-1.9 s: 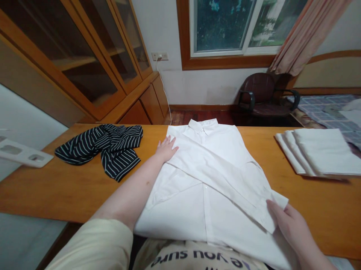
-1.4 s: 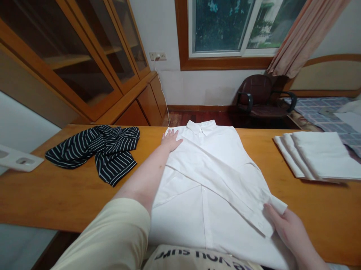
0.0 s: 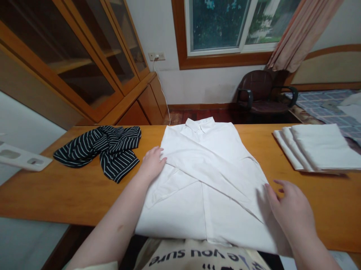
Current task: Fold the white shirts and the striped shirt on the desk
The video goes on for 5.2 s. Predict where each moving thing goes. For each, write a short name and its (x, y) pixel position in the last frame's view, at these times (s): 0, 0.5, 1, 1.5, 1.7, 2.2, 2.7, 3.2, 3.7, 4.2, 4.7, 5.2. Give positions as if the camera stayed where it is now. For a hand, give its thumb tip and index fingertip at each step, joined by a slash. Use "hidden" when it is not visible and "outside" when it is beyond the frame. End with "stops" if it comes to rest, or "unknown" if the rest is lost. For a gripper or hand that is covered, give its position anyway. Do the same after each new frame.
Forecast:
left hand: (165, 157)/(164, 149) (207, 166)/(208, 153) (183, 149)/(180, 140) (176, 146)/(168, 138) (200, 159)/(197, 145) (181, 136)/(173, 129) (172, 129)/(164, 123) (175, 164)/(175, 152) (174, 156)/(174, 146) (170, 129)/(167, 125) (173, 124)/(171, 123) (167, 120)/(166, 119)
right hand: (267, 185)/(271, 181) (206, 170)/(211, 156) (225, 182)/(228, 166) (238, 188)/(243, 172) (239, 188)/(243, 172) (238, 188)/(242, 172) (238, 188)/(242, 172) (239, 188)/(242, 173) (237, 184)/(240, 170) (238, 131)/(239, 132) (231, 122)/(233, 122) (243, 117)/(244, 116)

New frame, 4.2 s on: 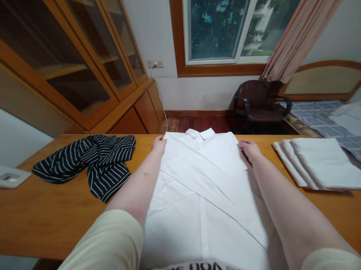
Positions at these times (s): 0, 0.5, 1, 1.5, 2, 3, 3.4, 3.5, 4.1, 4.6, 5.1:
white button-up shirt: (204, 192) (204, 192) (203, 189) (205, 207) (204, 194) (204, 191) (204, 192) (204, 193) (204, 192) stops
left hand: (167, 140)/(164, 135) (170, 133)/(168, 132) (164, 131)/(163, 130) (150, 159)/(149, 156) (162, 140)/(159, 133) (194, 161)/(193, 150) unknown
right hand: (238, 143)/(238, 143) (230, 133)/(232, 133) (243, 130)/(244, 129) (262, 165)/(261, 162) (245, 139)/(246, 136) (212, 170)/(213, 160) (243, 185)/(253, 191) (250, 185)/(260, 194) (199, 178)/(199, 162) (227, 143)/(236, 138) (233, 136)/(235, 135)

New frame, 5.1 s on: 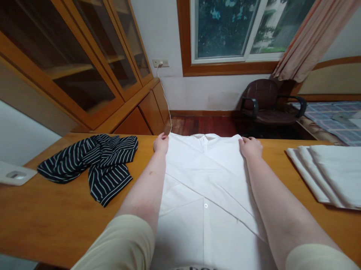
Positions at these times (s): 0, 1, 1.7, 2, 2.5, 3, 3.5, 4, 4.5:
white button-up shirt: (206, 197) (206, 193) (207, 203) (207, 212) (207, 213) (207, 214) (206, 214) (207, 215) (207, 212)
left hand: (168, 136)/(165, 133) (172, 139)/(171, 133) (158, 144)/(161, 142) (152, 162)/(154, 159) (156, 168)/(158, 167) (159, 177)/(159, 176) (158, 177)/(155, 179) (172, 171)/(168, 162) (189, 170)/(184, 157)
right hand: (241, 139)/(243, 138) (244, 141)/(247, 132) (262, 148)/(262, 140) (271, 155)/(274, 151) (274, 170)/(269, 174) (256, 182)/(264, 192) (258, 184)/(267, 197) (241, 177)/(244, 174) (224, 171)/(230, 158)

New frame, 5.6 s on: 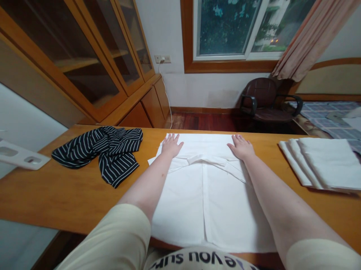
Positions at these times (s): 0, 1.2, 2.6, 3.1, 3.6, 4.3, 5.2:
left hand: (183, 143)/(178, 135) (164, 142)/(163, 145) (187, 168)/(188, 159) (188, 167)/(189, 158) (159, 156)/(156, 155) (168, 162)/(168, 162) (173, 160)/(166, 153)
right hand: (229, 143)/(233, 136) (246, 146)/(249, 153) (233, 167)/(232, 164) (227, 172)/(224, 160) (228, 169)/(226, 159) (228, 169)/(226, 159) (235, 163)/(234, 161)

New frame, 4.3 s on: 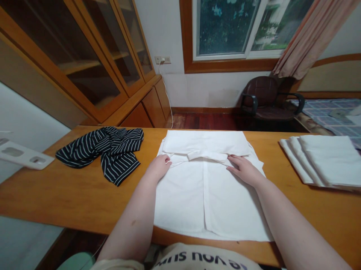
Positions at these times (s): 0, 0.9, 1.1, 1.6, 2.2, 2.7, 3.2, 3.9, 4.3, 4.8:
left hand: (168, 161)/(168, 161) (174, 159)/(166, 153) (170, 157)/(170, 154) (164, 155)/(160, 151) (157, 154)/(157, 150) (160, 154)/(154, 152) (164, 157)/(158, 156) (163, 152)/(161, 152) (164, 155)/(162, 147) (177, 160)/(169, 151)
right hand: (228, 167)/(227, 158) (236, 161)/(234, 160) (260, 157)/(262, 157) (256, 159)/(259, 161) (252, 160)/(250, 158) (254, 159)/(263, 157) (253, 157)/(260, 158) (253, 157)/(259, 157) (254, 158)/(262, 155) (252, 159)/(257, 156)

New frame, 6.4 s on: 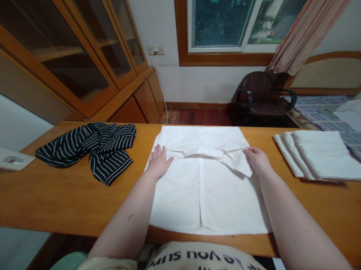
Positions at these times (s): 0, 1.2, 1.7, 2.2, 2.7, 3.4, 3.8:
right hand: (243, 149)/(244, 151) (250, 161)/(253, 157) (248, 162)/(252, 158) (246, 157)/(252, 154) (249, 159)/(250, 154) (247, 156)/(250, 150) (248, 157)/(250, 156)

